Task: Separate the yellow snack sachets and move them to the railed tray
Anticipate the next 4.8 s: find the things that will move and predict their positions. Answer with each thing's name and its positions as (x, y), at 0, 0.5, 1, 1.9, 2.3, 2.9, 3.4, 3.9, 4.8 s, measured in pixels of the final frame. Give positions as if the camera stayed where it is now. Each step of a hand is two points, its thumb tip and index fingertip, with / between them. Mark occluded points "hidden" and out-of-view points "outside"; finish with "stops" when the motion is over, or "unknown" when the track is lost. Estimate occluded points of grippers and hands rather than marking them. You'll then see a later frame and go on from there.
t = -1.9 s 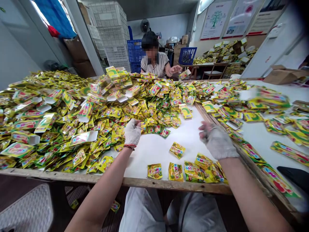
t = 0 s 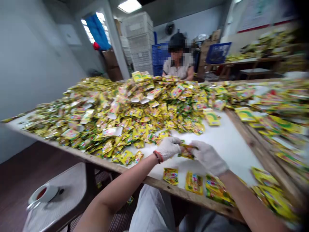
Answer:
yellow snack carton with watermelon print: (112, 132) (136, 135) (157, 137) (183, 148) (181, 145) (182, 145) (300, 111) hidden hidden
bunch of yellow and green sachets: (186, 151) (185, 147) (190, 141) (193, 146) hidden hidden hidden hidden hidden
bunch of yellow sachets: hidden hidden hidden hidden hidden hidden hidden (190, 139) (197, 147)
right hand: (189, 148)/(187, 149) (186, 147)/(186, 144) (193, 136)/(193, 136) (194, 146)/(193, 142) (193, 146)/(189, 146) (187, 146)/(186, 149) (214, 121)/(209, 118) (194, 148)/(190, 141) (206, 150)/(205, 147)

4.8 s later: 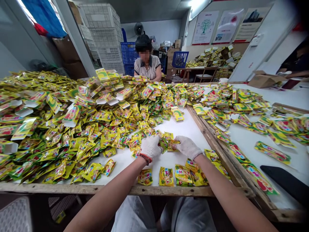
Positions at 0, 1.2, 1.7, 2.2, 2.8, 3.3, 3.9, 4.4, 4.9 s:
yellow snack carton with watermelon print: (177, 114) (177, 114) (177, 114) (154, 127) (158, 138) (163, 141) (159, 140) (161, 136) (223, 92)
bunch of yellow sachets: (168, 143) (166, 142) (163, 142) (160, 143) (169, 136) (167, 135) hidden hidden hidden
right hand: (175, 144)/(174, 142) (165, 144)/(163, 139) unknown

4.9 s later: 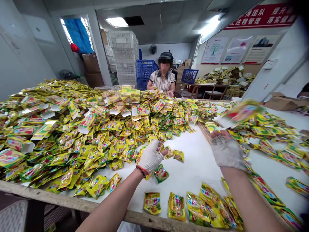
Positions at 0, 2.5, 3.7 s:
right hand: (220, 134)/(211, 131) (190, 121)/(191, 118) (204, 122)/(203, 124)

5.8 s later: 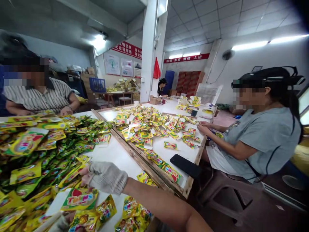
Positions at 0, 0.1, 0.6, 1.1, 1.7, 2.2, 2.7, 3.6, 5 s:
yellow snack carton with watermelon print: (79, 198) (79, 198) (79, 198) (79, 198) (79, 198) (79, 198) (86, 203) (98, 210) (86, 226)
bunch of yellow and green sachets: hidden hidden (65, 215) (69, 221) (95, 196) (89, 210) outside (111, 167) hidden
right hand: (77, 184)/(77, 177) (78, 195)/(79, 193) outside/(63, 223) outside/(68, 230) (89, 198)/(94, 192) (85, 209)/(86, 206) unknown

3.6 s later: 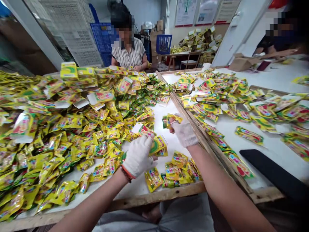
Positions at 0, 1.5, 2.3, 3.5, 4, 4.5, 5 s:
yellow snack carton with watermelon print: (156, 145) (153, 149) (149, 146) (146, 141) (145, 142) hidden hidden
bunch of yellow and green sachets: (171, 121) hidden (152, 140) hidden hidden hidden hidden
bunch of yellow and green sachets: hidden hidden hidden hidden hidden (158, 150) (147, 140)
left hand: (153, 154)/(151, 139) (139, 156)/(145, 141) (140, 154)/(144, 136) (141, 145)/(139, 137) (139, 141)/(134, 136) (129, 157)/(132, 150) (139, 140)/(134, 142)

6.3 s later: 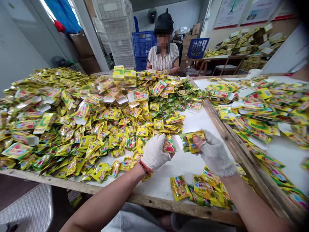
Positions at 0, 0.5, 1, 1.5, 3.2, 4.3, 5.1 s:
yellow snack carton with watermelon print: (169, 146) (172, 150) (175, 148) (177, 145) (222, 117) hidden hidden
bunch of yellow and green sachets: (193, 142) (182, 145) (184, 145) hidden hidden hidden hidden
bunch of yellow and green sachets: hidden hidden hidden hidden hidden (182, 137) (178, 151)
left hand: (174, 152)/(167, 142) (176, 155)/(170, 146) (171, 154)/(171, 142) (170, 152)/(168, 141) (173, 142)/(171, 144) (168, 142)/(165, 144) (172, 144)/(165, 147)
right hand: (193, 139)/(194, 137) (182, 142)/(182, 142) (183, 147)/(184, 151) (185, 146)/(183, 146) (220, 125)/(217, 129) (186, 140)/(187, 140) (182, 150)/(185, 153)

